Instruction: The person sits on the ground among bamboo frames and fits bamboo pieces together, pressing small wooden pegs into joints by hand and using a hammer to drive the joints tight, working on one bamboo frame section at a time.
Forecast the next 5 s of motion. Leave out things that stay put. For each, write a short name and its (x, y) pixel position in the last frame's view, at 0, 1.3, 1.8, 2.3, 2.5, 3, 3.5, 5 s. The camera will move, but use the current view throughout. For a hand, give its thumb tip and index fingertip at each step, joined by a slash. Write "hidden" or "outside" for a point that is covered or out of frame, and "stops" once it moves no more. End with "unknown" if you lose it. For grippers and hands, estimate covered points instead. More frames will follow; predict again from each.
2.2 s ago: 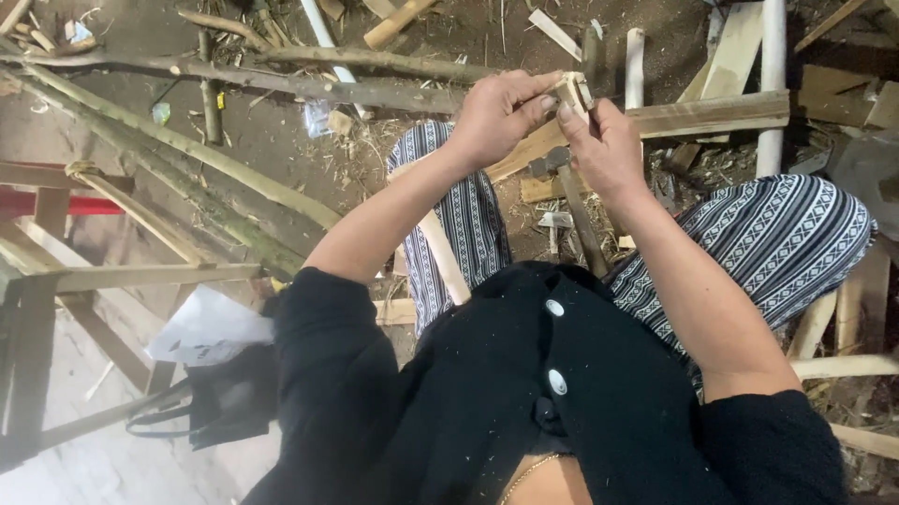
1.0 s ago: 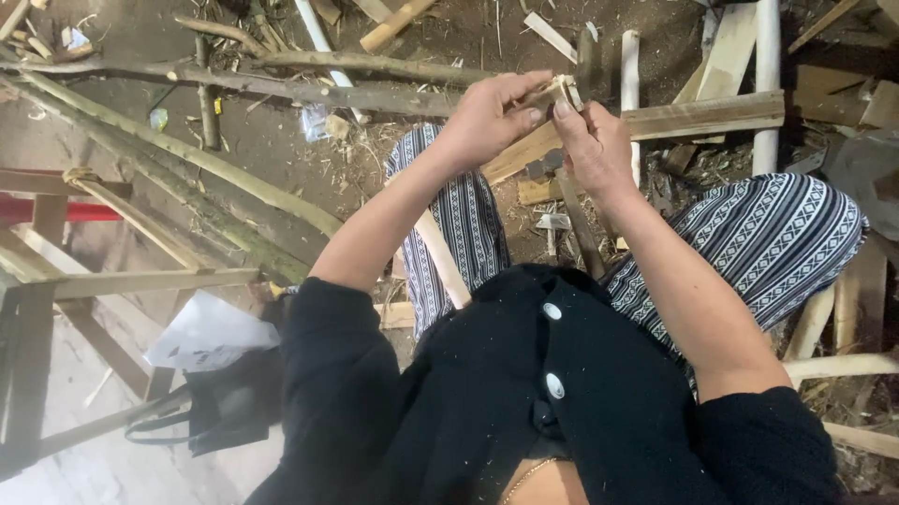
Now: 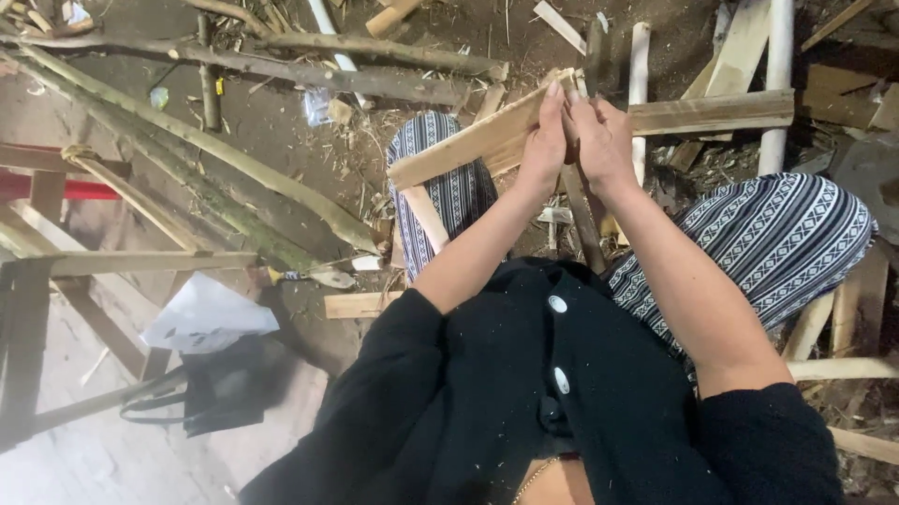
wooden slat with pale round leg: (457, 149) (455, 164) (469, 160) (472, 141) (460, 151) (451, 148) (450, 150) (447, 116)
wooden slat with yellow-tipped round leg: (579, 87) (562, 206) (580, 234) (587, 239) (576, 216) (572, 201) (570, 201) (536, 232)
left hand: (552, 95)/(565, 82) (564, 123)/(587, 162) (580, 144)/(595, 172) (573, 139)/(590, 166) (573, 137)/(590, 165) (563, 127)/(587, 150) (554, 134)/(576, 137) (561, 137)/(568, 148)
right hand: (577, 100)/(567, 124) (569, 107)/(563, 100) (542, 163)/(527, 126) (540, 158)/(541, 126) (556, 121)/(547, 87) (581, 122)/(569, 113) (572, 128)/(564, 117) (588, 119)/(590, 96)

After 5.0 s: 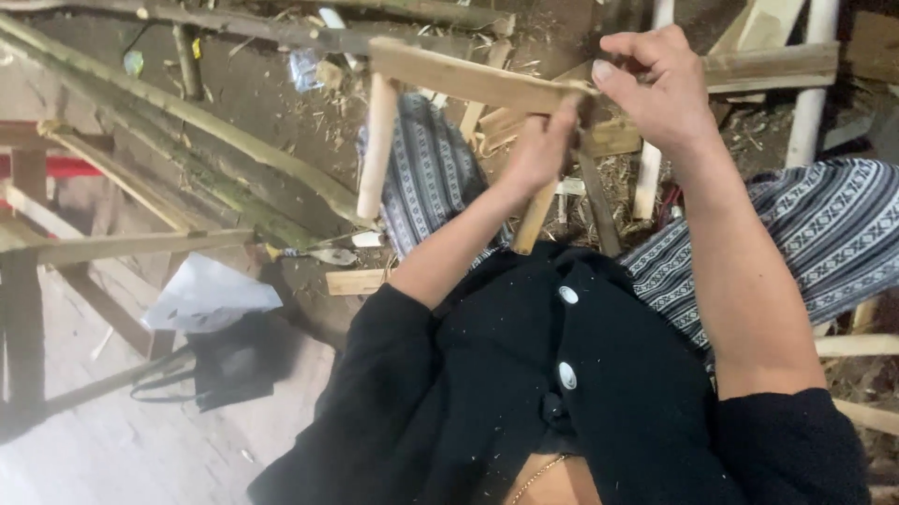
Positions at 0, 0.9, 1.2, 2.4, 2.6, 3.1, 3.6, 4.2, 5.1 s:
wooden slat with pale round leg: (442, 74) (583, 32) (572, 29) (552, 28) (524, 43) (485, 56) (461, 84) (447, 95) (441, 93)
wooden slat with yellow-tipped round leg: (542, 203) (545, 167) (538, 171) (518, 188) (499, 207) (496, 206) (506, 239) (507, 226) (515, 211)
left hand: (573, 97)/(579, 108) (613, 105)/(605, 151) (605, 99)/(603, 143) (597, 135)/(581, 159) (579, 153)/(570, 164) (559, 154)/(558, 165) (567, 172)/(570, 183) (558, 164)/(567, 167) (548, 137)/(549, 162)
right hand: (603, 75)/(607, 47) (605, 65)/(604, 65) (596, 69)/(598, 66) (582, 100)/(577, 79) (565, 122)/(558, 95) (545, 131)/(531, 106) (547, 156)/(530, 136) (537, 149)/(520, 141) (565, 121)/(548, 118)

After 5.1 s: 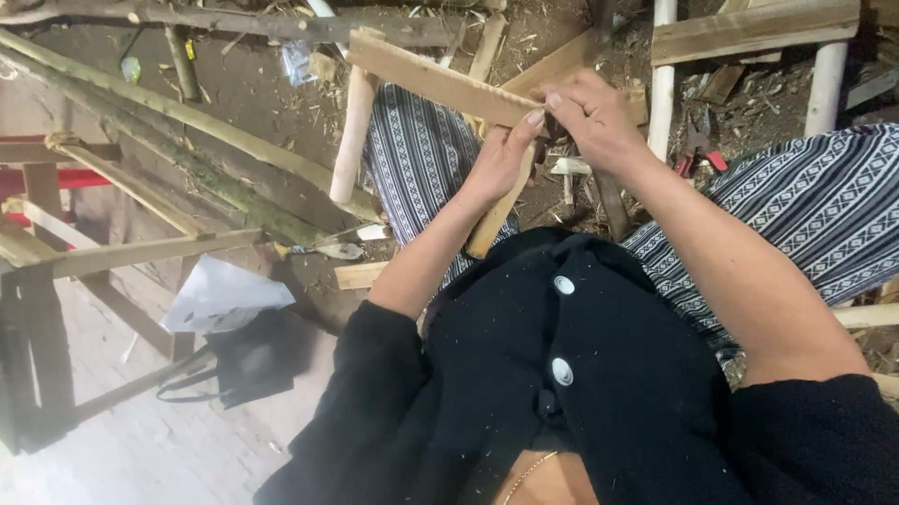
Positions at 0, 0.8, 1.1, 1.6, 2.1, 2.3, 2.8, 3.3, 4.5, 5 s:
wooden slat with pale round leg: (421, 79) (423, 75) (421, 79) (483, 13) (501, 3) (504, 0) (533, 20) (519, 14) (549, 44) (566, 93)
wooden slat with yellow-tipped round leg: (508, 196) (514, 195) (513, 198) (509, 154) (512, 136) (519, 134) (527, 126) (526, 123) (576, 137) (579, 142)
left hand: (536, 117)/(542, 142) (525, 109)/(538, 145) (529, 109)/(545, 132) (554, 51)/(563, 91) (563, 42)/(571, 79) (565, 43)/(577, 77) (559, 30)/(583, 68) (555, 38)/(578, 75) (543, 41)/(591, 11) (541, 72)/(562, 88)
right hand: (554, 97)/(537, 95) (546, 115)/(530, 94) (545, 114)/(533, 95) (569, 65)/(554, 45) (574, 60)/(570, 26) (579, 57)/(571, 31) (588, 57)/(579, 35) (581, 75)/(578, 33) (576, 76)/(570, 64) (584, 71)/(579, 80)

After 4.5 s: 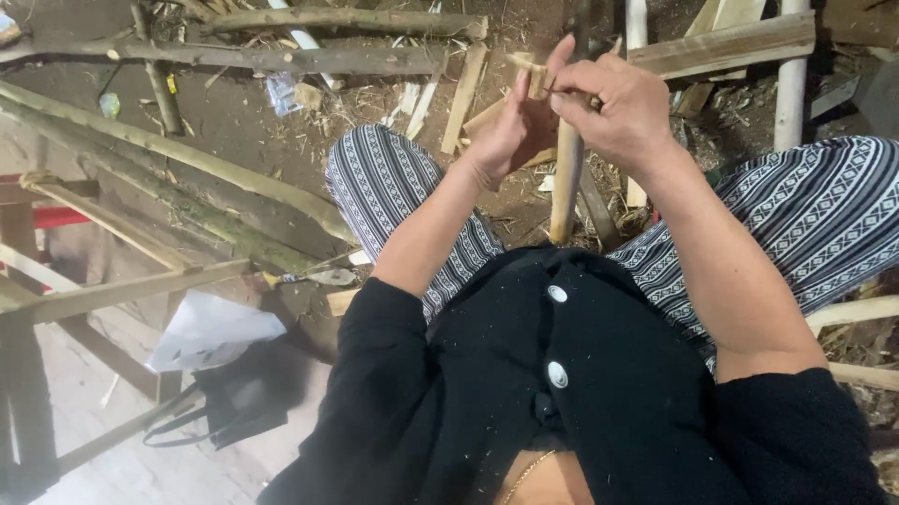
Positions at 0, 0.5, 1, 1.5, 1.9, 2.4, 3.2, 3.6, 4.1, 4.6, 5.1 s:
wooden slat with pale round leg: (534, 70) (551, 114) (551, 103) (517, 108) (523, 100) (523, 184) (524, 207) (518, 211) (520, 208) (522, 184) (522, 187)
wooden slat with yellow-tipped round leg: (567, 161) (569, 163) (585, 147) (692, 136) (713, 105) stops
hammer with wooden handle: (591, 196) (591, 196) (591, 196) (591, 196) (591, 196) (580, 187) (586, 179) (582, 162) (561, 155) (558, 150) (542, 137)
left hand: (527, 68)/(571, 38) (526, 95)/(546, 108) (536, 86)/(548, 78) (491, 69)/(505, 86) (454, 26)/(470, 25) (527, 95)/(535, 97) (537, 142)/(536, 123) (528, 146)/(530, 158) (513, 149)/(522, 146) (511, 135)/(520, 140) (508, 138)/(515, 139)
right hand: (561, 100)/(555, 89) (567, 93)/(563, 102) (597, 71)/(596, 82) (701, 101)/(715, 88) (602, 177)/(602, 170) (597, 225)/(605, 207) (599, 228)/(607, 209) (599, 218)/(601, 198) (603, 214)/(603, 193) (599, 213)/(595, 174) (582, 185)/(583, 155)

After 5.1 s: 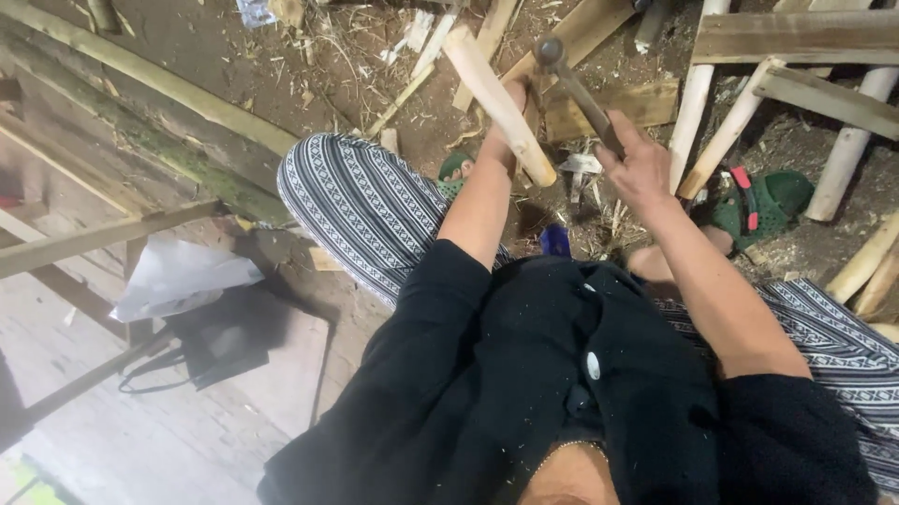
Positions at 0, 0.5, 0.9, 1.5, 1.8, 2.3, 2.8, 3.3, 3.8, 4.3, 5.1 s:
wooden slat with pale round leg: (525, 140) (532, 138) (532, 142) (536, 165) (534, 174) (534, 176) (529, 173) (527, 161) (515, 128) (508, 146) (505, 130)
wooden slat with yellow-tipped round leg: (775, 83) (775, 83) (775, 83) (775, 83) (775, 83) (775, 83) (775, 83) (775, 83) (775, 83) (766, 58) (583, 60)
hammer with wooden handle: (587, 107) (576, 101) (581, 98) (586, 93) (588, 78) (599, 82) (618, 75) (609, 105) (611, 144) stops
left hand: (519, 78)/(524, 79) (507, 101)/(511, 95) (533, 91)/(535, 83) (535, 98)/(535, 85) (533, 101)/(530, 84) (533, 99)/(530, 77) (529, 97)/(527, 75) (520, 84)/(515, 60) (493, 64)/(487, 42) (510, 53)/(497, 20) (529, 61)/(520, 55)
right hand: (595, 148)/(603, 113) (589, 141)/(593, 113) (592, 142)/(596, 109) (597, 136)/(601, 101) (595, 120)/(598, 84) (601, 118)/(611, 89) (615, 114)/(635, 76) (611, 143)/(626, 100) (685, 93)/(704, 95) (703, 115)/(730, 104) (607, 112)/(608, 79)

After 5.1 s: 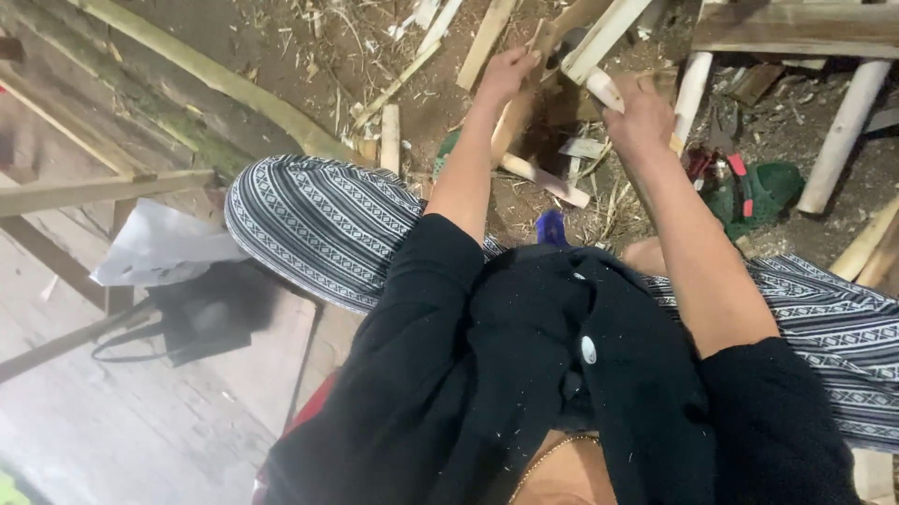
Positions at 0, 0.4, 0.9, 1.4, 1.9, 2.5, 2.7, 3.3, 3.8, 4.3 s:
wooden slat with pale round leg: (508, 126) (513, 122) (503, 116) (500, 122) (505, 103) (508, 81) (512, 71) (509, 67) (506, 73) (503, 76)
wooden slat with yellow-tipped round leg: (590, 59) (586, 41) (621, 16) (601, 27) (610, 8) (591, 7) (588, 11) (635, 35) (633, 26) (633, 26)
left hand: (536, 57)/(527, 51) (539, 54)/(537, 48) (535, 52)/(532, 43) (525, 49)/(529, 44) (533, 24)/(539, 25) (532, 7)/outside outside outside outside outside
right hand: (612, 113)/(615, 79) (612, 98)/(612, 64) (652, 62)/(651, 25) (651, 54)/(666, 29) (616, 53)/(632, 11) (600, 48)/outside (598, 46)/outside (641, 57)/outside (645, 51)/outside (640, 57)/outside

